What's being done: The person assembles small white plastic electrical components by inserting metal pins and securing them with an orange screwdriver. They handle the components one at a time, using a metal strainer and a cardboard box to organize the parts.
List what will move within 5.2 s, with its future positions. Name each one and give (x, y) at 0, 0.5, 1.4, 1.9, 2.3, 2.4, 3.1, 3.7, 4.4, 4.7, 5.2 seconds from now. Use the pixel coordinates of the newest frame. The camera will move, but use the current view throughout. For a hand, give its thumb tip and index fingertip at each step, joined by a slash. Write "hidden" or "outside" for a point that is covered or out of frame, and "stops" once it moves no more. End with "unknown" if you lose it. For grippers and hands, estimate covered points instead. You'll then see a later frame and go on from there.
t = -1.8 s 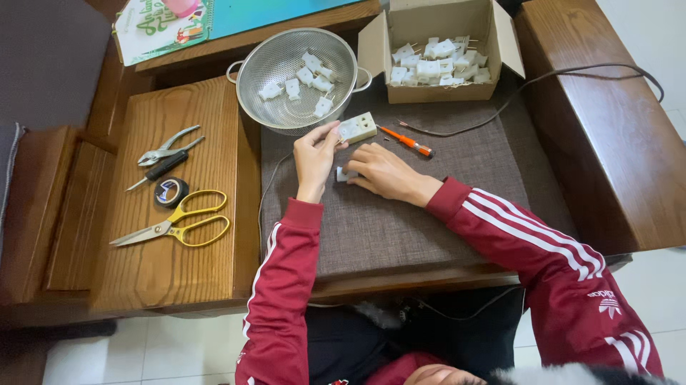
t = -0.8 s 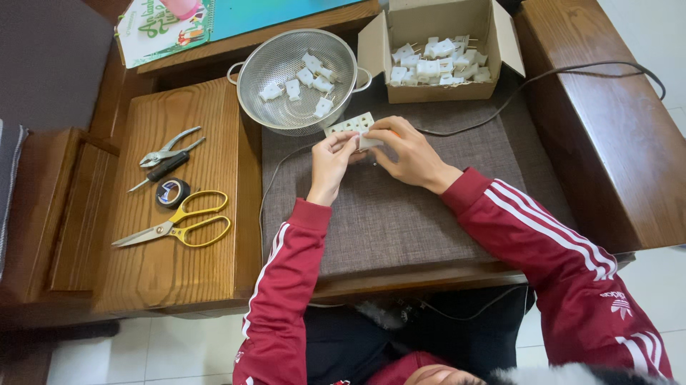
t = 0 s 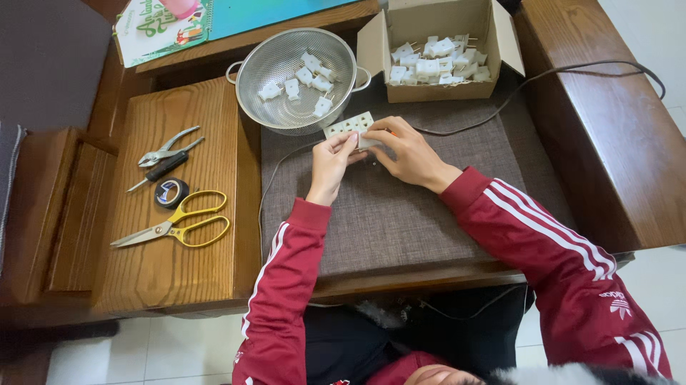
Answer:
white plug body with metal pins: (361, 141) (362, 142) (367, 143) (367, 137) (368, 133) (367, 133) (350, 128) (353, 133) (368, 141) (371, 139) (365, 136)
left hand: (356, 133)/(359, 130) (355, 133)/(360, 129) (363, 135)/(362, 128) (365, 137)/(362, 123) (370, 139)/(357, 115) (370, 140)/(357, 120) (353, 129)/(342, 116) (354, 133)/(346, 119) (372, 142)/(367, 129) (375, 142)/(369, 127) (367, 135)/(364, 128)
right hand: (374, 147)/(367, 137) (372, 148)/(365, 138) (373, 149)/(364, 138) (375, 140)/(373, 136) (376, 138)/(369, 133) (374, 138)/(368, 134) (390, 118)/(381, 108) (375, 168)/(377, 161) (375, 144)/(375, 139) stops

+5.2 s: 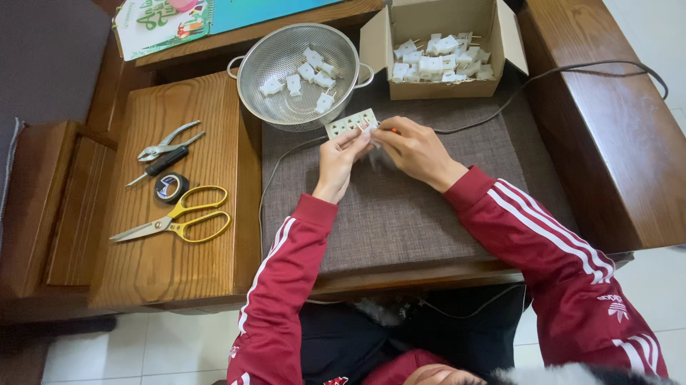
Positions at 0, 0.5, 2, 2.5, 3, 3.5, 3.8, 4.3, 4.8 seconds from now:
right hand: (377, 139)/(377, 136) (380, 140)/(374, 132) (379, 146)/(382, 140) (381, 144)/(382, 137) (381, 144)/(381, 134) (380, 137)/(380, 126) (379, 133)/(380, 128) (378, 132)/(379, 128) (395, 140)/(392, 134)

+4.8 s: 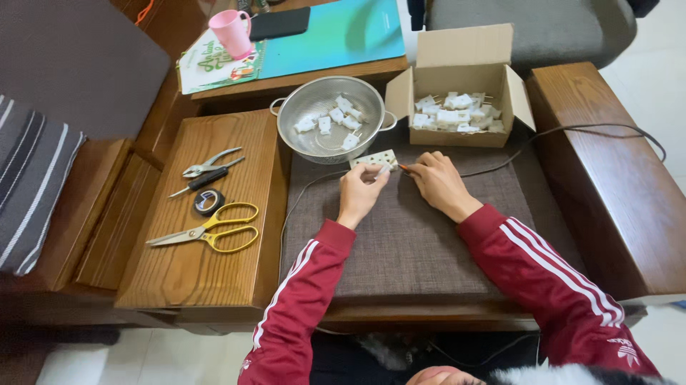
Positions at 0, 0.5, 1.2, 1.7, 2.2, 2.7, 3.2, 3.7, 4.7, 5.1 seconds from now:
white plug body with metal pins: (383, 171) (382, 170) (383, 168) (382, 169) (377, 164) (369, 155) (368, 156) (384, 166) (394, 174) (395, 174)
orange screwdriver: (406, 169) (408, 170) (406, 169) (420, 174) (425, 178) (425, 178) (425, 178) (451, 177) (439, 178) (440, 178)
left hand: (391, 173)/(382, 167) (388, 172)/(381, 168) (386, 169)/(380, 168) (384, 168)/(380, 167) (379, 164)/(376, 164) (366, 155)/(366, 156) (364, 155)/(364, 157) (385, 164)/(382, 164) (394, 171)/(399, 172) (393, 172)/(399, 174)
right hand: (411, 175)/(409, 170) (409, 178)/(409, 169) (407, 173)/(408, 171) (428, 170)/(417, 171) (425, 161)/(421, 157) (448, 138)/(436, 133) (405, 179)/(405, 169) (403, 172)/(402, 169) stops

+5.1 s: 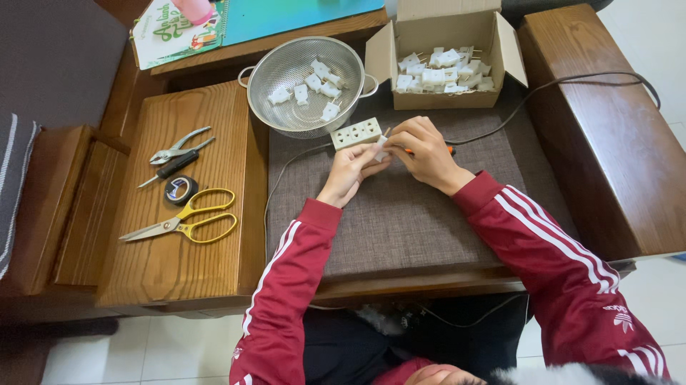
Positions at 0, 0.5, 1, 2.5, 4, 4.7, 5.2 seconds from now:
white plug body with metal pins: (381, 147) (381, 146) (373, 139) (359, 130) stops
orange screwdriver: (429, 150) (442, 149) (430, 150) (395, 135) (400, 134) stops
left hand: (379, 144)/(386, 147) (379, 144)/(385, 147) (370, 136)/(375, 135) (351, 130)/(356, 130) (357, 131)/(355, 129) stops
right hand: (385, 145)/(388, 143) (384, 147)/(387, 145) (387, 146)/(380, 146) (399, 139)/(396, 132) (402, 138)/(403, 129) (409, 128)/(407, 123) (406, 130)/(408, 121)

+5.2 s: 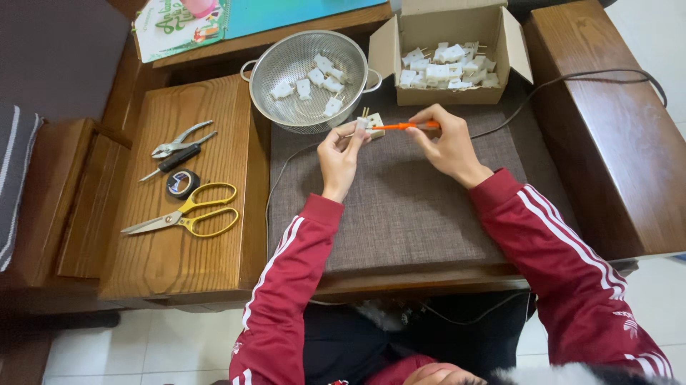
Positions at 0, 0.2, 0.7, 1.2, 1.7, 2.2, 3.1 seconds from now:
orange screwdriver: (407, 126) (407, 128) (404, 131) (406, 130) (402, 129) (399, 131) (391, 133)
left hand: (363, 128)/(361, 124) (363, 129)/(361, 125) (360, 129)/(357, 126) (365, 129)/(359, 125) (356, 123)/(350, 119) (348, 124)/(353, 120) (361, 128)/(360, 126)
right hand: (409, 126)/(411, 117) (409, 127)/(412, 121) (404, 133)/(404, 125) (407, 129)/(405, 130) (403, 132)/(404, 123) (404, 135)/(401, 126) (414, 135)/(401, 134)

